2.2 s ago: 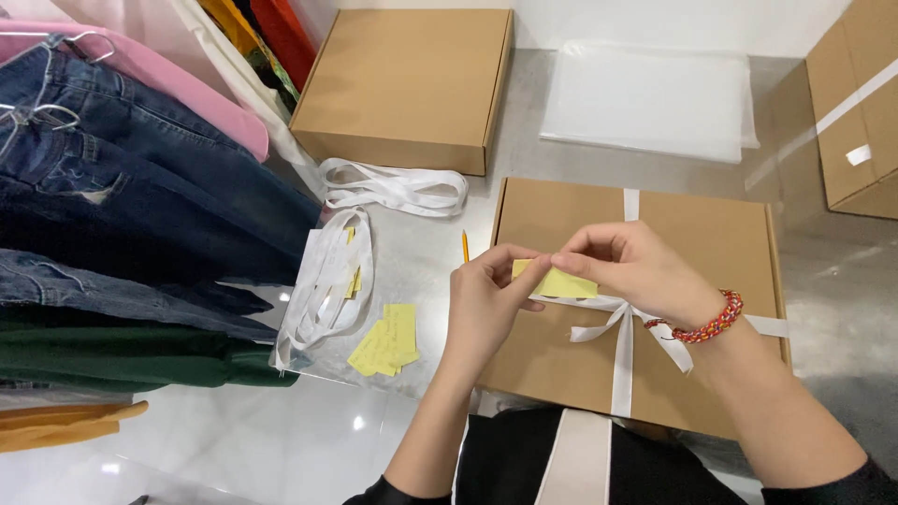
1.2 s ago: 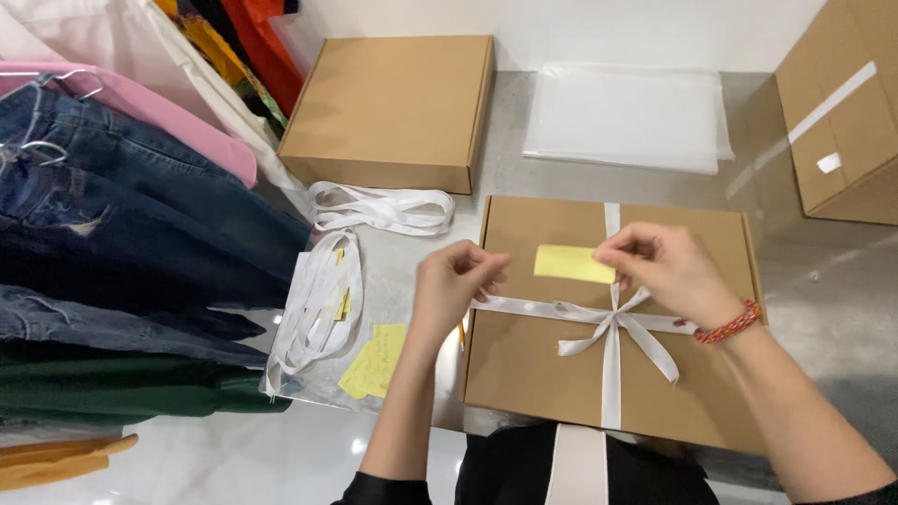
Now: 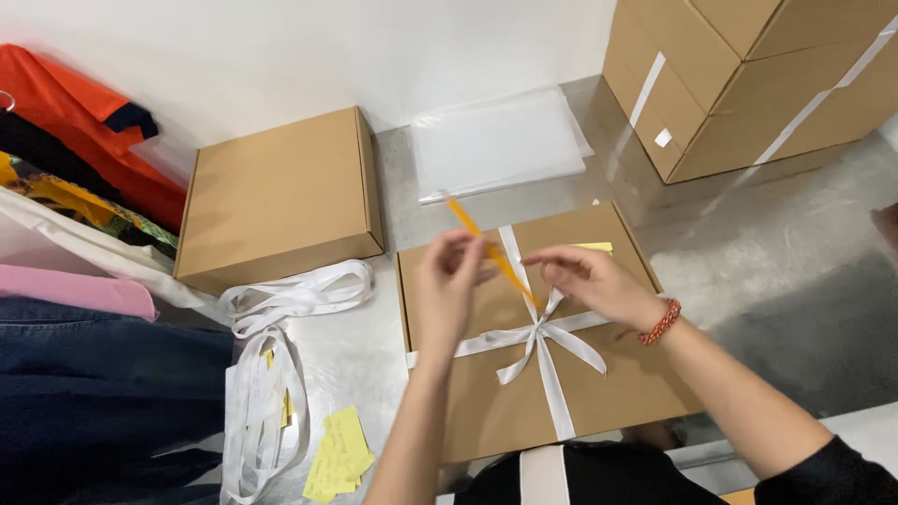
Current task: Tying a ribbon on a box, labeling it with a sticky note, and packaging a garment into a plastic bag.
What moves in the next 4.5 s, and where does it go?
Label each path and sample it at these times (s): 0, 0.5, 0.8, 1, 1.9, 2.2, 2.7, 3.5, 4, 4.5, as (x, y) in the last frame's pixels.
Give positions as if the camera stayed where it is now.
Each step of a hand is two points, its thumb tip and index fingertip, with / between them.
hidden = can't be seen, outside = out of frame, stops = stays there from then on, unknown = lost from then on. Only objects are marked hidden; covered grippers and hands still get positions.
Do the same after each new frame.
folded yellow sticky note: (589, 250) (571, 260) (569, 247) (560, 252) (549, 248) (547, 248) (547, 242) (543, 242) stops
yellow pencil: (491, 252) (708, 219) (587, 276) (580, 273) (586, 186) (598, 180) (531, 179) (487, 147) (541, 254) (578, 189)
left hand: (483, 239)/(481, 236) (550, 268)/(543, 251) (551, 270)/(534, 257) (550, 270)/(536, 253) (526, 283)/(535, 264) (524, 282)/(532, 267) stops
right hand: (546, 264)/(528, 258) (685, 208)/(629, 234) (565, 267)/(552, 253) (563, 268)/(558, 252) (595, 203)/(612, 159) (620, 186)/(584, 199) (557, 194)/(545, 184) (514, 177)/(513, 169) (581, 241)/(569, 214) (566, 211)/(555, 210)

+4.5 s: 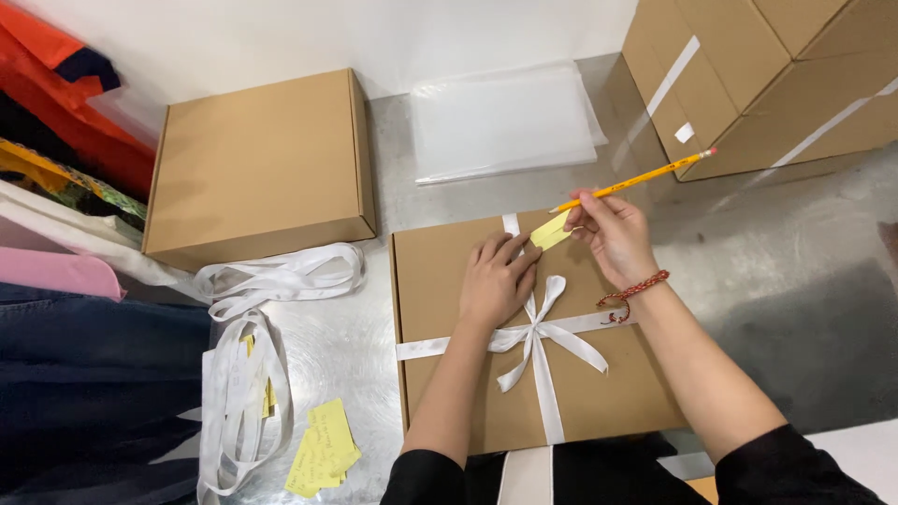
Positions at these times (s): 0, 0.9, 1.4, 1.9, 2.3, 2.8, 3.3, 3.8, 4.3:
yellow pencil: (633, 181) (602, 206) (607, 205) (608, 203) (611, 204) (616, 202) (622, 202) (626, 204) (630, 201)
right hand: (589, 196)/(575, 195) (550, 228)/(552, 226) (553, 226)/(554, 225) (556, 228)/(558, 227) (559, 223)/(561, 223) (562, 222)/(564, 220) (564, 218)/(564, 217) (567, 217)/(568, 217) (571, 218)/(572, 218)

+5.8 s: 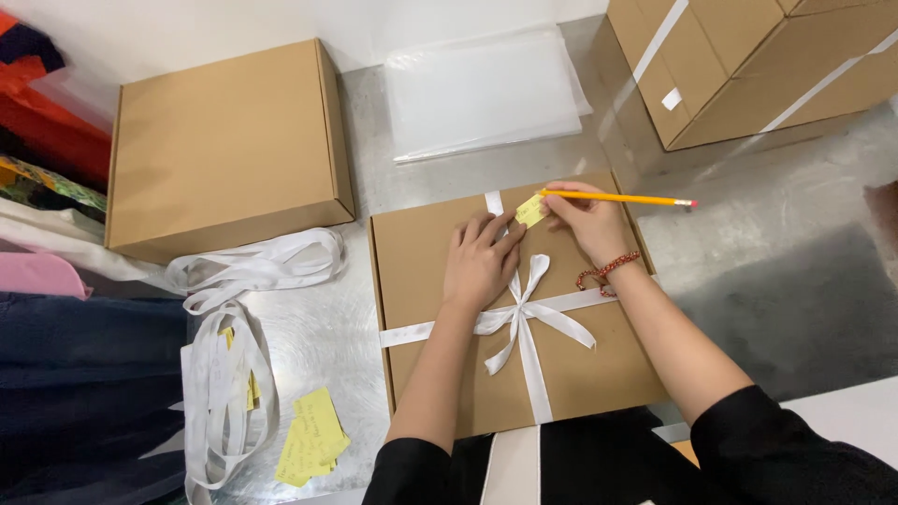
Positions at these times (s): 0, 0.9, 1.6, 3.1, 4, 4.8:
yellow pencil: (616, 198) (604, 197) (648, 193) (607, 233) (613, 226) (624, 204)
right hand: (549, 197)/(549, 186) (546, 226)/(544, 217) (593, 188)/(588, 186) (591, 187)/(577, 195) (597, 186)/(582, 181) (557, 198)/(558, 187)

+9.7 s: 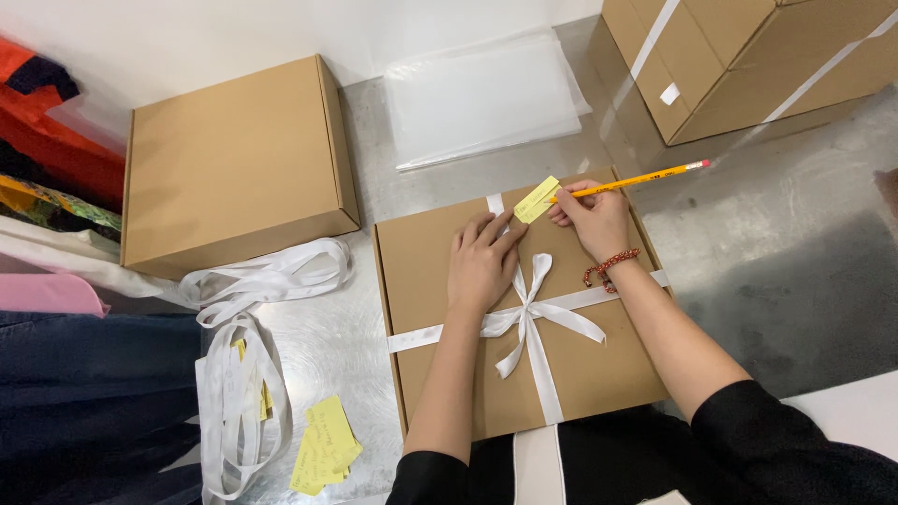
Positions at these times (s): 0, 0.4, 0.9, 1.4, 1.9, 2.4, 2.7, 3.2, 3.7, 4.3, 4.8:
yellow pencil: (627, 182) (628, 181) (628, 182) (662, 195) (650, 186) (647, 181) (642, 180) (625, 190) (630, 182) (618, 183) (616, 181)
right hand: (560, 193)/(559, 195) (560, 193)/(561, 194) (560, 194)/(558, 194) (600, 171)/(597, 168) (580, 181)/(581, 177) (576, 182)/(576, 180) (570, 186)/(569, 184) (556, 199)/(553, 188) (556, 199)/(557, 194) (550, 207)/(549, 200) (550, 207)/(551, 201)

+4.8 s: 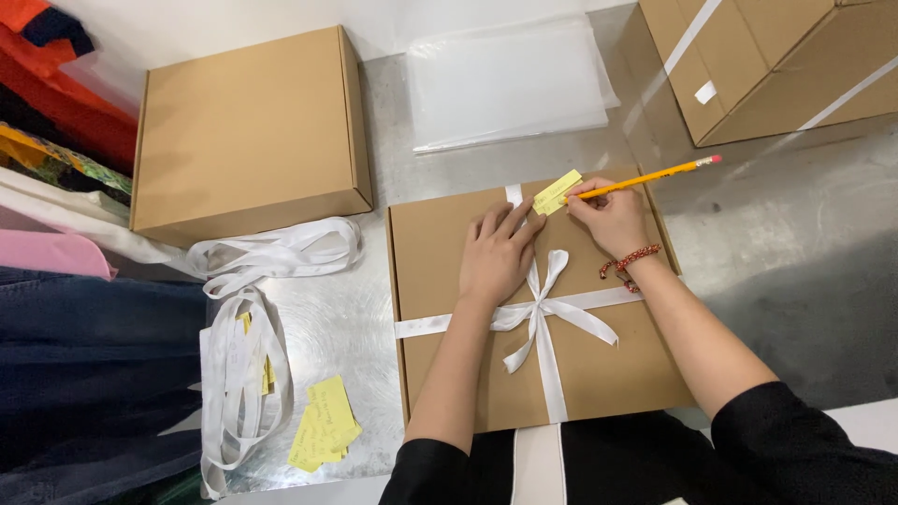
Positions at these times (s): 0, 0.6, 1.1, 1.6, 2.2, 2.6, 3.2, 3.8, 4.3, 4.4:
folded yellow sticky note: (558, 192) (557, 193) (555, 193) (558, 194) (555, 229) (559, 230) (549, 228) (545, 237) stops
yellow pencil: (640, 180) (652, 177) (652, 176) (669, 174) (658, 202) (578, 279) (557, 283) (601, 173) (315, 316) (247, 350)
left hand: (528, 240)/(543, 219) (530, 239)/(544, 219) (528, 240)/(542, 220) (529, 238)/(542, 221) (521, 245)/(529, 243) (509, 234)/(505, 228) (515, 239)/(511, 221) (516, 226)/(519, 217) (302, 315)/(309, 317) (234, 352)/(246, 348)
right hand: (569, 202)/(570, 197) (577, 196)/(576, 190) (578, 193)/(577, 187) (590, 186)/(588, 180) (602, 177)/(594, 165) (565, 240)/(550, 236) (549, 246)/(541, 245) (566, 216)/(571, 247) (391, 336)/(382, 311) (387, 330)/(378, 304)

